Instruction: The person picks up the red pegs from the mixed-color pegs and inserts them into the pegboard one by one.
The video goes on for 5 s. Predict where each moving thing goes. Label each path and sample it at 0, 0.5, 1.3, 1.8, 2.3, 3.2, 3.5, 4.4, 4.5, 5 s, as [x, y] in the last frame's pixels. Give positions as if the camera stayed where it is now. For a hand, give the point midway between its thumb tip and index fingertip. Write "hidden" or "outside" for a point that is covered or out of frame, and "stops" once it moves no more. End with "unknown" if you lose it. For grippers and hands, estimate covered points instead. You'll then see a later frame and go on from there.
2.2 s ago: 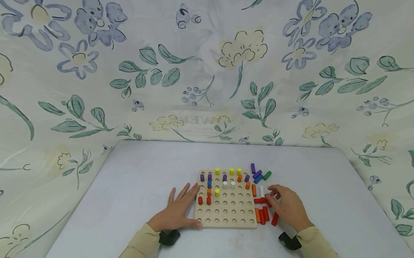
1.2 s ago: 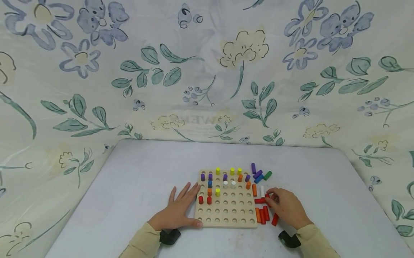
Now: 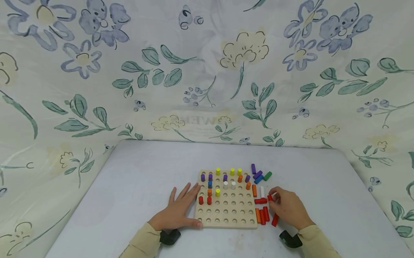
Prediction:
red wooden peg: [270, 199] [270, 196] [266, 193] [262, 192] [258, 192] [249, 194] [246, 194] [236, 197] [235, 197] [231, 198]
right hand: [257, 198] [257, 195] [252, 193] [249, 191] [244, 191] [236, 193] [233, 194] [223, 197] [222, 197] [218, 198]

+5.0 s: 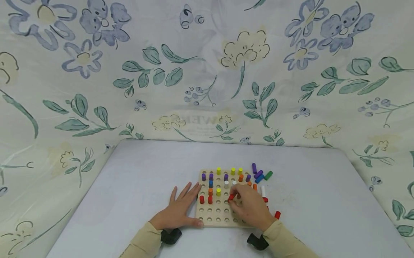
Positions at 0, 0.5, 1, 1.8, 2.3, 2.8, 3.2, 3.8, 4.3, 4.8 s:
red wooden peg: [232, 197] [228, 197] [225, 197] [221, 199] stops
right hand: [219, 198] [215, 198] [213, 197] [208, 199] [207, 199] [207, 199] [206, 199] [206, 200] [211, 197] [219, 194]

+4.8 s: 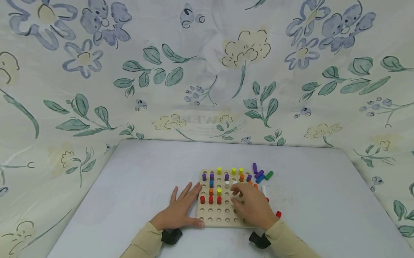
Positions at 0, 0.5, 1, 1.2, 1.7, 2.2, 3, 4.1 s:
right hand: [220, 194] [228, 193] [235, 194] [238, 194] [244, 194] [249, 194] [261, 197] [265, 209]

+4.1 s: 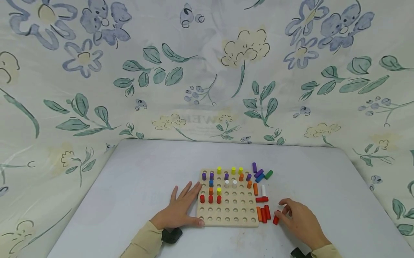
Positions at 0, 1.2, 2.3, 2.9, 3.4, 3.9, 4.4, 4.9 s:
red wooden peg: [276, 219] [276, 219] [278, 213] [276, 209] [273, 204] [269, 199] [262, 197] [256, 196]
right hand: [265, 208] [264, 212] [265, 208] [263, 204] [260, 201] [256, 198] [249, 196] [243, 196]

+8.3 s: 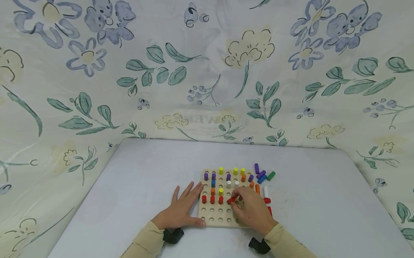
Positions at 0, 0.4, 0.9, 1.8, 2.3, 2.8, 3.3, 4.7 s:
right hand: [221, 199] [220, 200] [219, 199] [217, 198] [217, 199] [218, 199] [226, 198] [249, 189]

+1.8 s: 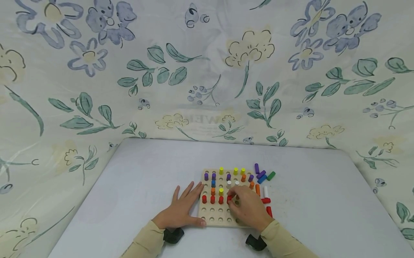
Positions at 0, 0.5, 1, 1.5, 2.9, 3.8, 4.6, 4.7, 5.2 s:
right hand: [217, 198] [217, 198] [218, 199] [226, 198] [249, 189] [256, 200] [256, 208] stops

